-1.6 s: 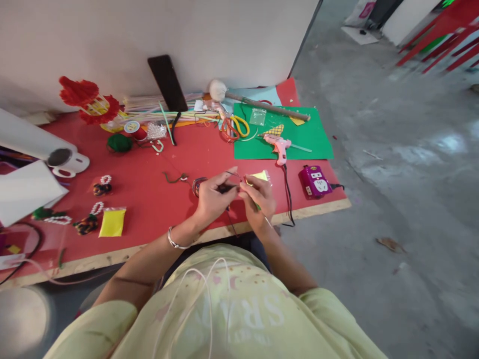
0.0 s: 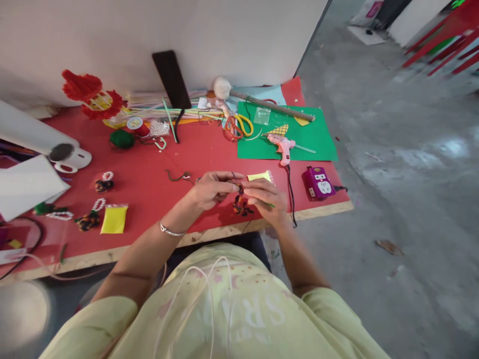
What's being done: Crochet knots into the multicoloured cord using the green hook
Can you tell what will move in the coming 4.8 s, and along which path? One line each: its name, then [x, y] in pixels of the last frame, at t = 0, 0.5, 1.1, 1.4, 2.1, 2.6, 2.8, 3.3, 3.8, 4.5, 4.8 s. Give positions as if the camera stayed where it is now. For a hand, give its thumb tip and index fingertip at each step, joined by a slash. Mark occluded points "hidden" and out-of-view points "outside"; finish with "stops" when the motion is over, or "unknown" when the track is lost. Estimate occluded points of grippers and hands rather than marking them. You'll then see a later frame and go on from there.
green crochet hook: [268, 203] [271, 188] [267, 204] [273, 201] [266, 201] [272, 200] [276, 202] [262, 202] [267, 187] [274, 183] [274, 185]
multicoloured crocheted cord: [240, 202] [231, 204] [233, 198] [226, 201] [230, 198] [228, 200] [226, 202] [230, 203] [230, 201] [225, 202] [224, 202]
left hand: [240, 190]/[243, 179] [239, 197]/[244, 190] [235, 192]/[240, 180] [230, 194]/[238, 184] [239, 191]/[242, 174] [230, 194]/[238, 184] [229, 197]/[239, 189] [239, 192]/[243, 173] [239, 194]/[241, 187] [239, 193]/[241, 184] [237, 189]/[237, 181]
right hand: [244, 203]/[241, 194] [262, 186]/[254, 193] [246, 202]/[247, 189] [251, 204]/[249, 193] [250, 192]/[247, 187] [251, 202]/[250, 191] [253, 206]/[251, 195] [244, 193]/[241, 188] [261, 186]/[252, 185] [261, 187]/[253, 188] [255, 187]/[249, 188]

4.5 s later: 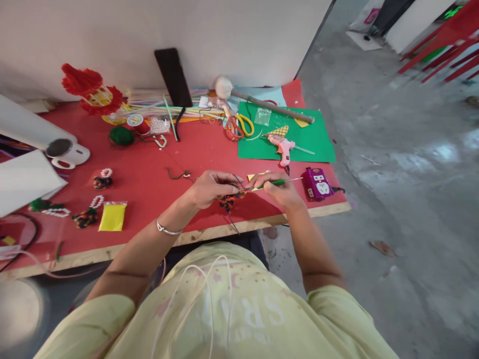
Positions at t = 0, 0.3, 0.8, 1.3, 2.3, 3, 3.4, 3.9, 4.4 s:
green crochet hook: [276, 182] [276, 184] [254, 208] [278, 200] [259, 204] [254, 208] [272, 204] [280, 203] [262, 205]
left hand: [241, 191]/[243, 182] [239, 188]/[240, 180] [242, 180]/[241, 169] [236, 192]/[240, 185] [243, 186]/[240, 163] [245, 179]/[244, 164] [240, 188]/[244, 172] [239, 193]/[244, 180] [249, 182]/[245, 166]
right hand: [264, 186]/[256, 187] [257, 186]/[252, 187] [241, 196]/[240, 187] [257, 201]/[251, 196] [245, 195]/[242, 187] [240, 195]/[242, 188] [248, 200]/[247, 190] [258, 203]/[252, 196] [244, 194]/[244, 186]

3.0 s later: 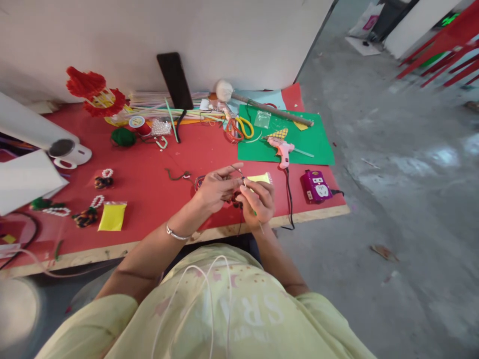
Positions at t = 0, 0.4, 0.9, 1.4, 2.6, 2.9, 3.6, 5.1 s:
green crochet hook: [253, 208] [270, 205] [278, 204] [261, 206] [276, 197] [257, 207] [266, 185] [266, 188]
multicoloured crocheted cord: [236, 199] [228, 202] [227, 201] [235, 200] [228, 205] [233, 204] [228, 201] [227, 203]
left hand: [244, 180]/[244, 165] [239, 189]/[244, 174] [238, 194]/[243, 181] [248, 183]/[245, 168] [242, 198]/[247, 189] [249, 189]/[247, 173] [238, 195]/[240, 188] [235, 198]/[241, 191]
right hand: [240, 196]/[241, 189] [247, 200]/[246, 191] [256, 204]/[251, 197] [243, 195]/[243, 187] [261, 196]/[255, 193] [243, 196]/[243, 189] [258, 182]/[251, 185] [258, 188]/[250, 193]

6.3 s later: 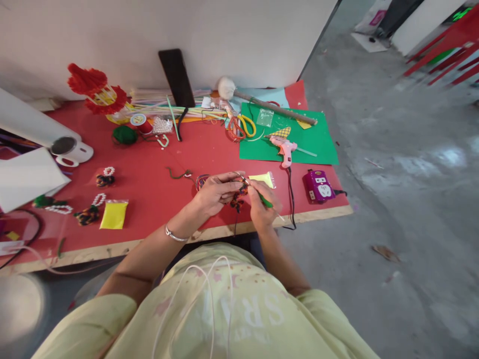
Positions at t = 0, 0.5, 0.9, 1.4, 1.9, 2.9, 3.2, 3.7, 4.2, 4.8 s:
green crochet hook: [265, 201] [274, 199] [281, 199] [278, 194] [267, 201] [278, 196] [279, 193] [272, 192] [270, 195] [276, 202]
multicoloured crocheted cord: [237, 198] [228, 198] [229, 202] [232, 202] [238, 201] [225, 204] [225, 205] [229, 202] stops
left hand: [244, 186]/[244, 175] [238, 187]/[240, 175] [237, 192]/[243, 184] [240, 191]/[246, 182] [243, 187]/[244, 174] [232, 194]/[240, 185] [231, 194]/[242, 185] [241, 190]/[245, 177] [240, 188]/[243, 174] [236, 190]/[245, 182]
right hand: [247, 190]/[247, 184] [253, 190]/[252, 185] [257, 196]/[254, 193] [259, 190]/[256, 187] [253, 188]/[250, 182] [257, 195]/[254, 193] [258, 192]/[257, 189] [261, 186]/[259, 186] [256, 190]/[257, 186] [252, 200]/[254, 195]

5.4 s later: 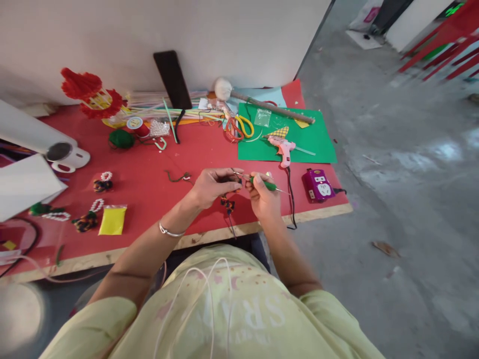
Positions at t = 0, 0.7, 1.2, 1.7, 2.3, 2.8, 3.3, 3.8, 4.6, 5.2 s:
green crochet hook: [266, 184] [263, 181] [265, 185] [266, 187] [262, 189] [263, 188] [264, 189] [262, 193] [261, 195] [255, 189]
multicoloured crocheted cord: [228, 201] [218, 197] [219, 198] [220, 198] [222, 196] stops
left hand: [243, 188]/[243, 173] [229, 177]/[229, 165] [231, 179]/[228, 155] [231, 181]/[226, 153] [229, 175]/[227, 155] [230, 180]/[228, 154] [228, 178]/[226, 154] stops
right hand: [254, 176]/[253, 176] [248, 173]/[248, 174] [247, 175]/[247, 177] [247, 177]/[247, 177] [244, 181]/[241, 179] [245, 180]/[246, 179] [246, 180]/[245, 179] [242, 182]/[242, 180] [244, 185]/[243, 182] [244, 179]/[244, 181]

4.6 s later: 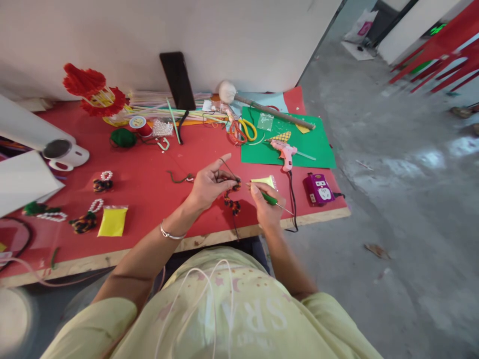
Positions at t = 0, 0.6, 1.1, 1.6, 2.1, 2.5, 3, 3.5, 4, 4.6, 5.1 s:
green crochet hook: [269, 198] [263, 193] [262, 195] [259, 205] [263, 197] [258, 202] [270, 205] [277, 212] [274, 209] [272, 200] [271, 197]
left hand: [239, 184]/[233, 155] [240, 180]/[232, 154] [241, 185]/[232, 154] [241, 180]/[229, 153] [241, 184]/[228, 153] [246, 180]/[234, 159] [245, 185]/[238, 163] [251, 186]/[248, 161] [254, 185]/[248, 159] [256, 185]/[246, 160] [252, 182]/[244, 160]
right hand: [253, 188]/[251, 185] [252, 183]/[251, 184] [258, 186]/[252, 184] [250, 195]/[246, 186] [252, 188]/[246, 183] [249, 194]/[248, 186] [256, 200]/[256, 193] [262, 203]/[263, 196] [263, 201]/[264, 194] [267, 193]/[261, 188] [268, 190]/[261, 187]

